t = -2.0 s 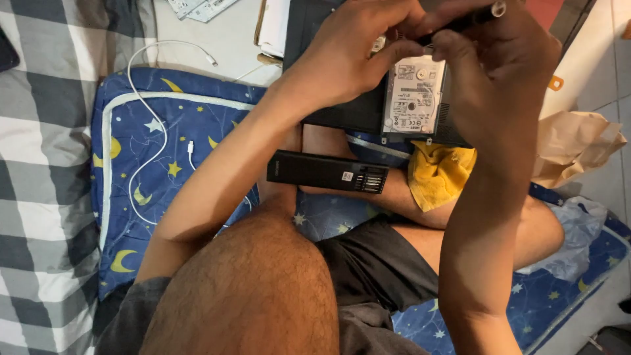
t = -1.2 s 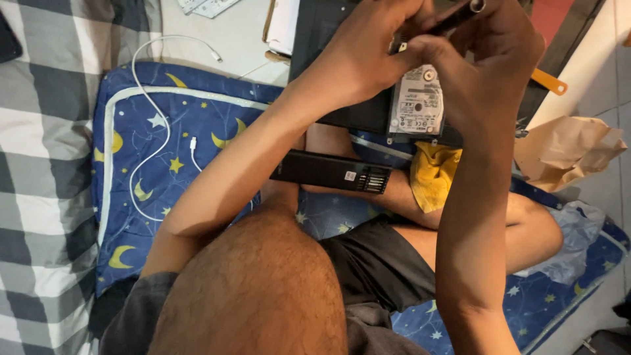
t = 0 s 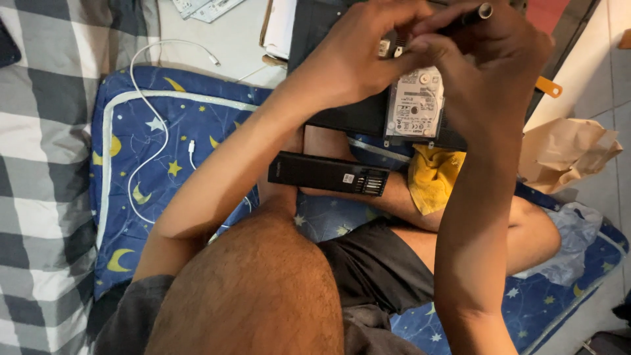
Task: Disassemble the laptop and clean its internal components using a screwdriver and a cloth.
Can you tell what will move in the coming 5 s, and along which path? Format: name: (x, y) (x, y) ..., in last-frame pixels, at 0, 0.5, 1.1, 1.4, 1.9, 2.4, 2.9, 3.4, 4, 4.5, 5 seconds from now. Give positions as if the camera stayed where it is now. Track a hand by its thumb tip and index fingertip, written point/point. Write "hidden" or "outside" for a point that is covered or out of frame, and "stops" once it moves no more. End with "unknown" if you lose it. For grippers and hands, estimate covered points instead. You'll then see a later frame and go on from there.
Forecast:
black precision screwdriver: (454, 26) (447, 13) (447, 18) (501, 41) (504, 109) (507, 120) (516, 128) (521, 135) (536, 131) (528, 82) (523, 71)
silver laptop hard drive: (416, 99) (403, 103) (403, 103) (406, 104) (406, 104) (406, 104) (406, 104) (406, 104) (406, 104) (403, 111) (402, 110)
tiny screw: hidden hidden hidden hidden hidden (418, 87) (416, 92) (411, 100) (423, 100) hidden hidden
left hand: (443, 55)/(433, 48) (439, 55)/(423, 33) (401, 111)/(393, 51) (404, 94)/(385, 28) (343, 7)/(335, 11) (409, 85)/(406, 85) (410, 97)/(406, 77) (409, 104)/(403, 83) (416, 102)/(424, 90) (443, 79)/(454, 70) (441, 72)/(451, 68)
right hand: (425, 33)/(426, 30) (432, 34)/(429, 23) (434, 28)/(429, 21) (505, 33)/(515, 28) (520, 105)/(523, 103) (538, 124)/(539, 128) (544, 132)/(547, 132) (544, 136)/(553, 138) (547, 117)/(559, 129) (521, 73)/(525, 75) (513, 60)/(517, 64)

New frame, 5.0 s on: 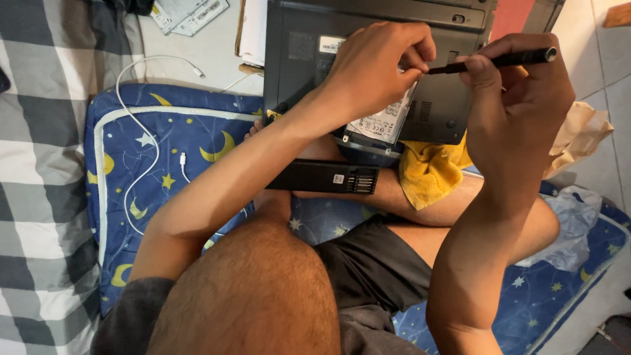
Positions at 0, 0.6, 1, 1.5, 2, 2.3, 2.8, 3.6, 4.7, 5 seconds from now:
black precision screwdriver: (491, 62) (483, 56) (484, 55) (480, 61) (490, 62) (489, 61) (484, 61) (495, 41) (485, 41) (482, 36)
left hand: (417, 69)/(425, 64) (416, 72)/(428, 55) (411, 73)/(426, 55) (414, 73)/(423, 59) (415, 71)/(425, 56) (415, 70)/(424, 56) (416, 72)/(426, 56) (460, 73)/(446, 68) (469, 66)/(438, 60) (472, 64)/(450, 59)
right hand: (481, 52)/(484, 56) (470, 46)/(477, 50) (474, 48)/(479, 49) (470, 53)/(474, 54) (481, 49)/(483, 57) (480, 51)/(483, 56) (475, 54)/(478, 56) (456, 43)/(479, 46) (478, 44)/(474, 31) (461, 44)/(476, 20)

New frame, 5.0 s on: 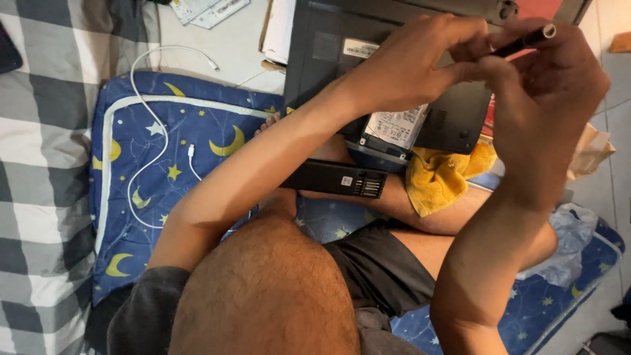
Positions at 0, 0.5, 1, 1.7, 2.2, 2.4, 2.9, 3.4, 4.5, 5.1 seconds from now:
black precision screwdriver: (510, 48) (502, 50) (499, 61) (495, 65) (506, 66) (522, 58) (487, 57) (498, 146) (483, 76) (483, 76)
silver laptop hard drive: (399, 114) (398, 113) (400, 116) (398, 119) (416, 109) (414, 110) (407, 106) (404, 113) (393, 87) (393, 87)
yellow cloth: (444, 177) (444, 177) (444, 177) (444, 177) (444, 177) (444, 177) (444, 177) (444, 177) (439, 167) (381, 126)
left hand: (500, 74)/(476, 69) (488, 69)/(472, 69) (499, 82)/(481, 74) (490, 80)/(463, 76) (417, 143)/(458, 78) (418, 156)/(458, 69) (415, 154)/(455, 66) (386, 152)/(428, 89) (379, 153)/(400, 75) (343, 118)/(394, 57)
right hand: (487, 55)/(505, 33) (496, 58)/(493, 44) (478, 70)/(491, 53) (460, 68)/(496, 40) (502, 67)/(500, 58) (522, 50)/(528, 51) (482, 54)/(482, 54) (523, 125)/(506, 127) (409, 190)/(410, 189) (347, 154)/(368, 117)

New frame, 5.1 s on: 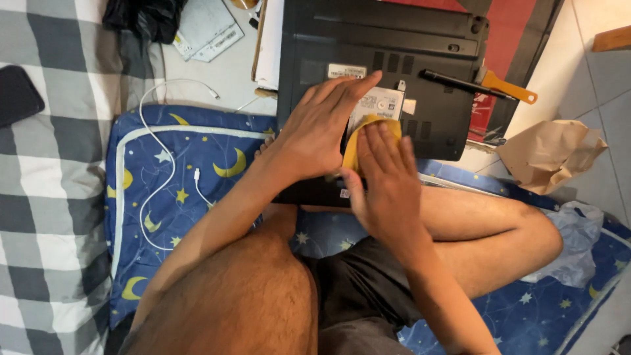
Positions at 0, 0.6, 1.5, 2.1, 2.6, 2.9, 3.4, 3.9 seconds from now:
yellow cloth: (371, 141) (375, 113) (366, 137) (369, 136) (361, 152) (362, 136) (349, 152) (348, 152)
left hand: (337, 135)/(377, 77) (350, 156)/(375, 76) (355, 133)/(376, 78) (344, 133)/(377, 82) (346, 116)/(378, 90) (336, 138)/(350, 98) (29, 84)/outside (67, 58)/(39, 46)
right hand: (343, 168)/(359, 133) (334, 144)/(367, 90) (325, 163)/(365, 113) (324, 163)/(370, 112) (314, 190)/(352, 133) (335, 161)/(373, 112) (321, 176)/(361, 127) (335, 176)/(357, 128)

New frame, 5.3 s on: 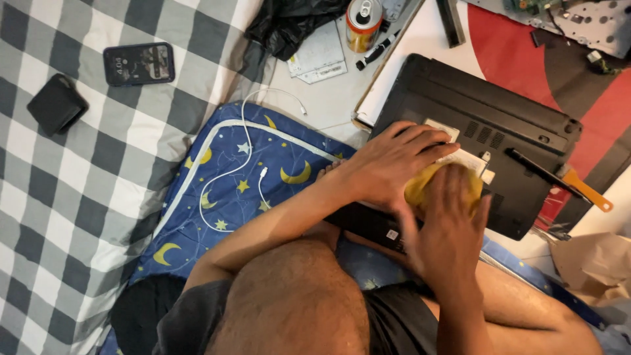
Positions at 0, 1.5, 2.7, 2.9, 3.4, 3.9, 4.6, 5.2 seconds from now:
yellow cloth: (442, 185) (445, 176) (434, 197) (449, 171) (445, 171) (423, 186) (381, 204) (374, 220)
left hand: (419, 237)/(457, 147) (420, 203)/(455, 145) (410, 192)/(454, 147) (427, 210)/(456, 145) (433, 201)/(455, 140) (435, 172)/(457, 139) (362, 198)/(399, 152) (364, 205)/(392, 149)
right hand: (398, 203)/(443, 167) (403, 190)/(457, 155) (372, 219)/(430, 179) (405, 184)/(454, 152) (406, 180)/(452, 149) (402, 174)/(438, 140) (350, 209)/(385, 186) (379, 216)/(384, 206)

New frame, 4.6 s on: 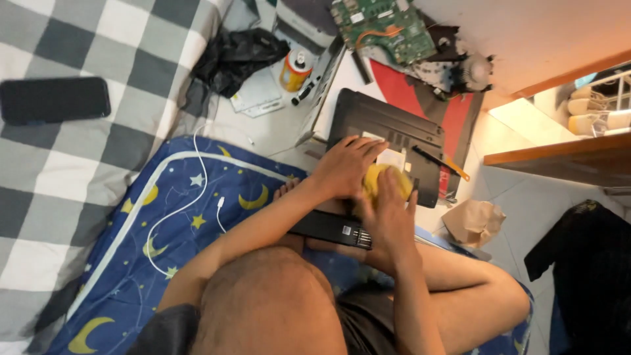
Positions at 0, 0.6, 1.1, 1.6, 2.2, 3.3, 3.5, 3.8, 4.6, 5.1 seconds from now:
yellow cloth: (385, 183) (378, 203) (470, 196) stops
black screwdriver bit case: (330, 228) (330, 228) (369, 194) (382, 179) (480, 216) (399, 231) (370, 196) (315, 109) (337, 122) (333, 131)
left hand: (362, 191)/(387, 146) (367, 194)/(381, 145) (362, 183)/(364, 166) (346, 165)/(352, 151) (196, 99)/(190, 78) (425, 212)/(416, 192) (389, 157)/(382, 143) (323, 56)/(308, 53) (347, 99)/(341, 92) (347, 114)/(333, 101)
right hand: (358, 197)/(381, 174) (379, 204)/(381, 195) (381, 226)/(409, 189) (431, 211)/(470, 181) (528, 222)/(576, 197) (429, 216)/(427, 196) (456, 212)/(447, 200) (493, 201)/(485, 196) (481, 217)/(475, 215) (480, 217)/(472, 215)

